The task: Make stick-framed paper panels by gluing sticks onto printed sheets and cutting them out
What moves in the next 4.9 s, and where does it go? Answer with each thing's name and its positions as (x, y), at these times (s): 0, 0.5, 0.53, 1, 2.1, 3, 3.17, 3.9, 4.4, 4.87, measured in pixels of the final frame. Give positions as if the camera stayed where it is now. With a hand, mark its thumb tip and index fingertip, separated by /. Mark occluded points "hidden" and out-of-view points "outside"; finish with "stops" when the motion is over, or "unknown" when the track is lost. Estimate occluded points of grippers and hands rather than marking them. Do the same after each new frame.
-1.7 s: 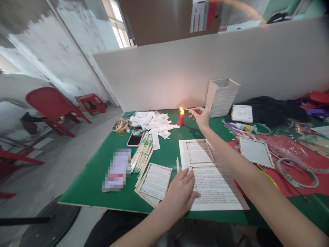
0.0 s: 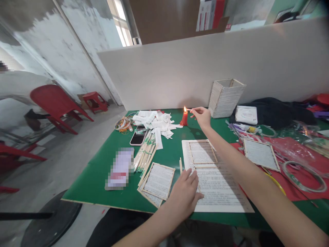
translucent hot-melt glue stick: (189, 110) (190, 109) (190, 109) (190, 109) (189, 109) (198, 109) (213, 117) (230, 180) (215, 200) (214, 200)
left hand: (203, 195)/(199, 179) (203, 195)/(200, 180) (203, 195)/(200, 180) (203, 195)/(200, 180) (203, 195)/(200, 179) (202, 194)/(201, 180) (202, 194)/(200, 182) (189, 186)/(190, 178) (188, 186)/(190, 180) (195, 192)/(195, 185)
right hand: (191, 110)/(192, 111) (192, 110)/(192, 110) (192, 109)/(192, 110) (193, 109)/(192, 110) (192, 110)/(192, 111) (204, 109)/(204, 110) (221, 118)/(221, 118) (238, 183)/(239, 181) (221, 200)/(219, 202) (220, 201)/(218, 203)

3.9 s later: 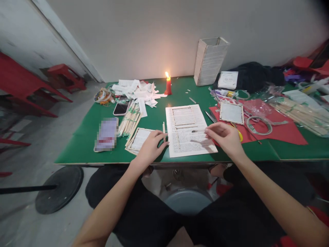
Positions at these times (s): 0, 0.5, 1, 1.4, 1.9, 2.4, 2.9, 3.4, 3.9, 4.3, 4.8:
translucent hot-melt glue stick: (199, 131) (187, 147) (186, 147) (186, 147) (189, 147) (193, 146) (196, 145) (202, 145) (204, 144) (205, 144) (201, 144)
left hand: (168, 142)/(169, 136) (168, 143)/(169, 138) (173, 146)/(174, 141) stops
right hand: (204, 131)/(206, 131) (191, 146)/(189, 148) (190, 147)/(189, 149) (192, 148)/(188, 150) (195, 149)/(191, 152) (198, 148)/(194, 150) (201, 148)/(196, 150) (206, 145)/(202, 148) (209, 143)/(204, 146) (211, 143)/(205, 146) (204, 144)/(201, 148)

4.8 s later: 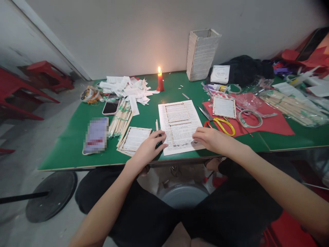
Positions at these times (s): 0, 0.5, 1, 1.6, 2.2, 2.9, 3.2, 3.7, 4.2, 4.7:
translucent hot-melt glue stick: (194, 141) (200, 132) (196, 140) (196, 138) (202, 120) (203, 120) (206, 117) (203, 119) (200, 131) (204, 128)
short wooden stick: (157, 125) (157, 125) (157, 125) (157, 125) (157, 125) (159, 121) (167, 133) (192, 142) (190, 143) (179, 141)
left hand: (167, 145)/(168, 141) (167, 146)/(168, 143) (164, 140)/(166, 138) (166, 141)/(166, 139) (158, 133)/(159, 131) (154, 129)/(158, 130) (165, 132)/(166, 134) (186, 142)/(186, 146) (184, 144)/(184, 147) (174, 145)/(176, 147)
right hand: (198, 140)/(195, 144) (204, 130)/(202, 134) (201, 137)/(195, 141) (199, 135)/(198, 140) (209, 120)/(204, 121) (209, 119)/(207, 120) (212, 117)/(212, 117) (209, 119)/(208, 119) (207, 132)/(205, 133) (211, 128)/(209, 130)

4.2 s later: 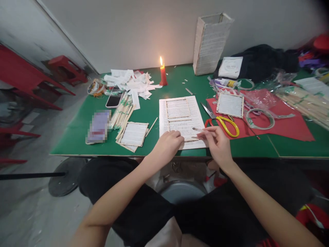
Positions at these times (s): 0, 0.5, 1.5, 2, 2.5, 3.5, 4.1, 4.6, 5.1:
translucent hot-melt glue stick: (198, 130) (203, 127) (201, 140) (198, 139) (197, 139) (204, 136) (195, 137) (198, 128) (177, 73)
short wooden stick: (188, 141) (175, 139) (182, 141) stops
left hand: (181, 141)/(181, 145) (170, 142)/(172, 144) (188, 160)/(190, 145) (188, 160)/(187, 145) (189, 161)/(185, 144) (190, 158)/(186, 142) (190, 157)/(188, 143) (187, 157)/(188, 142) (186, 155)/(187, 143)
right hand: (205, 131)/(204, 132) (210, 127)/(208, 129) (208, 143)/(206, 142) (205, 142)/(204, 141) (204, 142)/(203, 141) (210, 139)/(207, 139) (200, 139)/(200, 140) (205, 128)/(204, 128) (178, 71)/(181, 73)

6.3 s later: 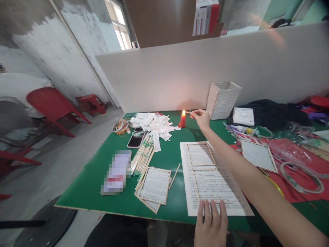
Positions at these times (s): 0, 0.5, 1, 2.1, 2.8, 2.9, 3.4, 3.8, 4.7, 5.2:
translucent hot-melt glue stick: (188, 113) (190, 112) (189, 113) (188, 113) (188, 113) (187, 113) (187, 113) (187, 113) (234, 167) (228, 172)
left hand: (225, 217)/(221, 204) (227, 220)/(222, 205) (228, 217)/(221, 204) (228, 218)/(221, 204) (228, 216)/(221, 204) (226, 216)/(221, 204) (226, 216)/(221, 204) (229, 217)/(221, 204) (225, 223)/(223, 201) (227, 226)/(224, 202)
right hand: (191, 113)/(191, 113) (194, 112)/(194, 112) (193, 113)/(192, 113) (192, 113)/(191, 114) (192, 113)/(191, 113) (192, 113)/(191, 113) (192, 113)/(191, 113) (191, 112)/(190, 113) (242, 169)/(241, 168) (233, 174)/(230, 173)

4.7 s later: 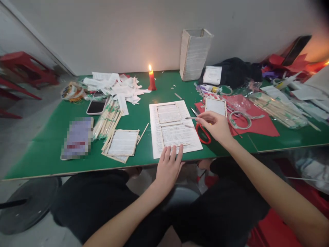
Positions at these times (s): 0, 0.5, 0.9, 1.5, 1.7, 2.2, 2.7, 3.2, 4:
translucent hot-melt glue stick: (191, 119) (186, 124) (186, 123) (187, 127) (187, 130) (188, 130) (189, 134) (191, 139) (190, 140)
right hand: (197, 119)/(197, 119) (190, 124)/(188, 125) (190, 125)/(187, 127) (191, 129)/(188, 131) (192, 130)/(189, 132) (191, 128)/(192, 132) (193, 132)/(194, 137) (198, 139)/(189, 142) (196, 139)/(190, 143)

